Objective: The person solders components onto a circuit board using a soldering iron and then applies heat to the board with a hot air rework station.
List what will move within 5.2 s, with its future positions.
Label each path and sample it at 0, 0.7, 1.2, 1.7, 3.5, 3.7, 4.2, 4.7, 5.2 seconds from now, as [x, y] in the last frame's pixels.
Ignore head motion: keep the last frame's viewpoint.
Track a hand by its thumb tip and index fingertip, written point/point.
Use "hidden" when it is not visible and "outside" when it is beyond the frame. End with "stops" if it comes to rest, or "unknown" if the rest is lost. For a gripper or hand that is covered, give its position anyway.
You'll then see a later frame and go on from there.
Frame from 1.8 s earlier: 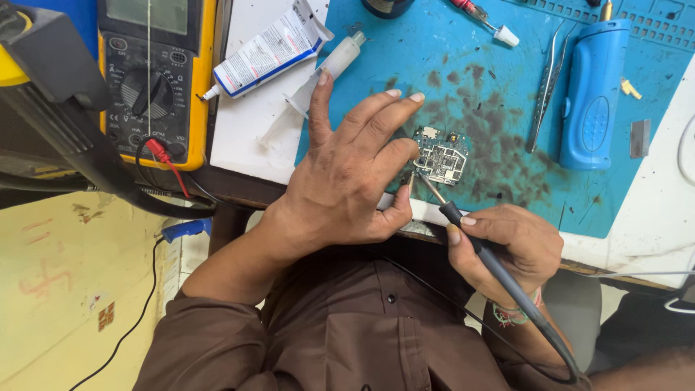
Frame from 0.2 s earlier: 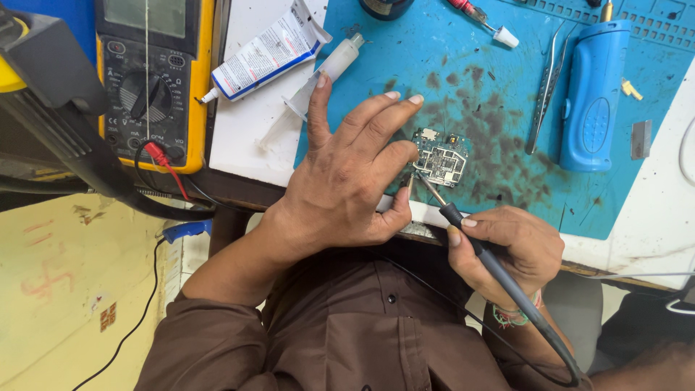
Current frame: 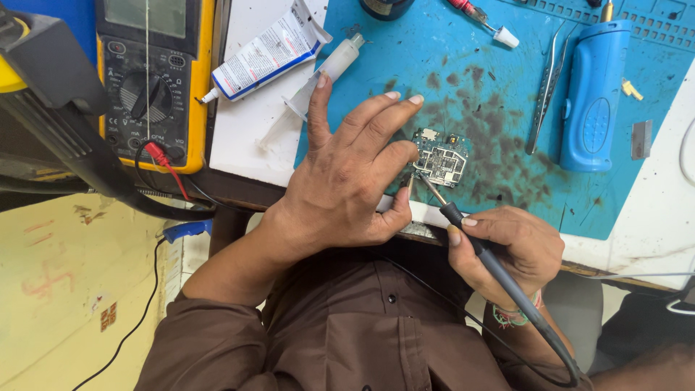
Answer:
soldering iron with dark gray handle: [484, 255] [482, 254] [493, 259] [630, 242] [625, 46] [600, 160] [509, 243] [498, 248] [497, 249]
right hand: [454, 225]/[471, 223] [452, 224]/[471, 223] [467, 226]/[485, 222] [581, 201]/[601, 191] [562, 23]/[567, 3] [546, 126]/[564, 117] [474, 213]/[491, 212] [464, 214]/[483, 215] [464, 215]/[481, 216]

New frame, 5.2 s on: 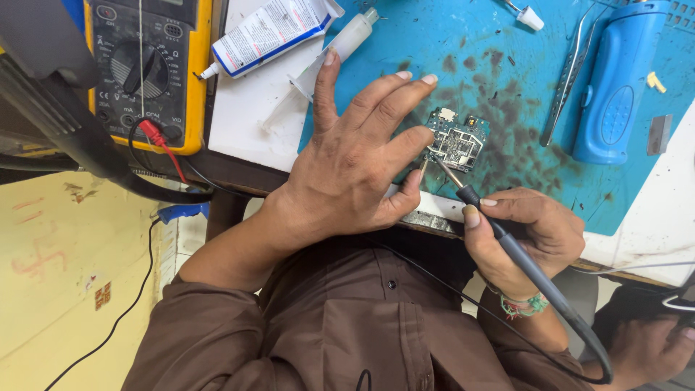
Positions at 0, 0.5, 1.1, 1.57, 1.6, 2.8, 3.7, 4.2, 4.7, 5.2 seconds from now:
soldering iron with dark gray handle: [506, 242] [502, 246] [492, 250] stops

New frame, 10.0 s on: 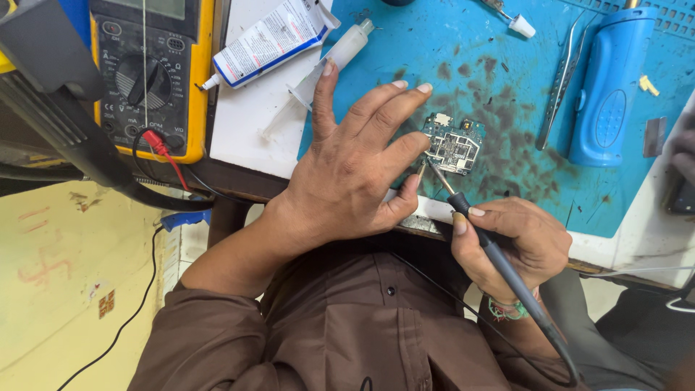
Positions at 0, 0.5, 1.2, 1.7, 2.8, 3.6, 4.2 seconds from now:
small green circuit board: [453, 143] [454, 143] [453, 143] [452, 143] [435, 134] [440, 130] [440, 128]
right hand: [464, 212]/[479, 213] [469, 213]/[486, 215] stops

